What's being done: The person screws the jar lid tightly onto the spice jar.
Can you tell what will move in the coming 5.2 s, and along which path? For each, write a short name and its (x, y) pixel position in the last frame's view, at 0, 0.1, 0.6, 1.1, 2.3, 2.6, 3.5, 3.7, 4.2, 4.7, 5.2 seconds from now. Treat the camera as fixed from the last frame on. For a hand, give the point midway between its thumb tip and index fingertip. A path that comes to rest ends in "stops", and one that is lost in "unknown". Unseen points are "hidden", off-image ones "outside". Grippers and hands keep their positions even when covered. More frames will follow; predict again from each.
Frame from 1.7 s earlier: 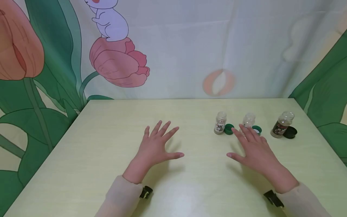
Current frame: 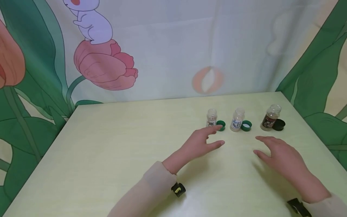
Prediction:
left hand: (213, 131) (219, 131) (244, 128) (255, 122) (258, 112) stops
right hand: (242, 141) (244, 141) (255, 139) (257, 141) (268, 131) (270, 124) (266, 119) stops

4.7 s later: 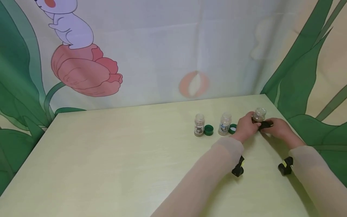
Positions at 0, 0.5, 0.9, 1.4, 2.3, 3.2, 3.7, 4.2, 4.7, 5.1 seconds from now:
glass spice jar with dark brown label: (258, 117) (258, 117) (259, 118) (259, 120) (255, 132) (235, 147) (214, 149) (192, 152) (181, 153) (177, 153)
black jar lid: (266, 125) (266, 124) (268, 124) (273, 126) (273, 134) (256, 141) (244, 144) (230, 147) (215, 147) (205, 147)
right hand: (251, 123) (251, 123) (254, 122) (258, 124) (257, 131) (241, 138) (230, 140) (217, 143) (204, 143) (195, 144)

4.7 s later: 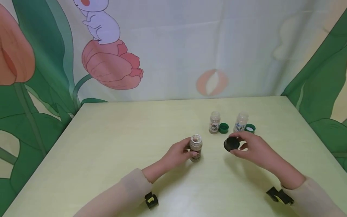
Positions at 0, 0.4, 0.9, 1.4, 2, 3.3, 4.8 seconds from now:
black jar lid: (232, 144) (222, 143) (214, 144) (210, 141) (205, 140) (204, 137) (194, 135)
right hand: (219, 141) (211, 141) (203, 140) (200, 138) (195, 138) (194, 136) (186, 134)

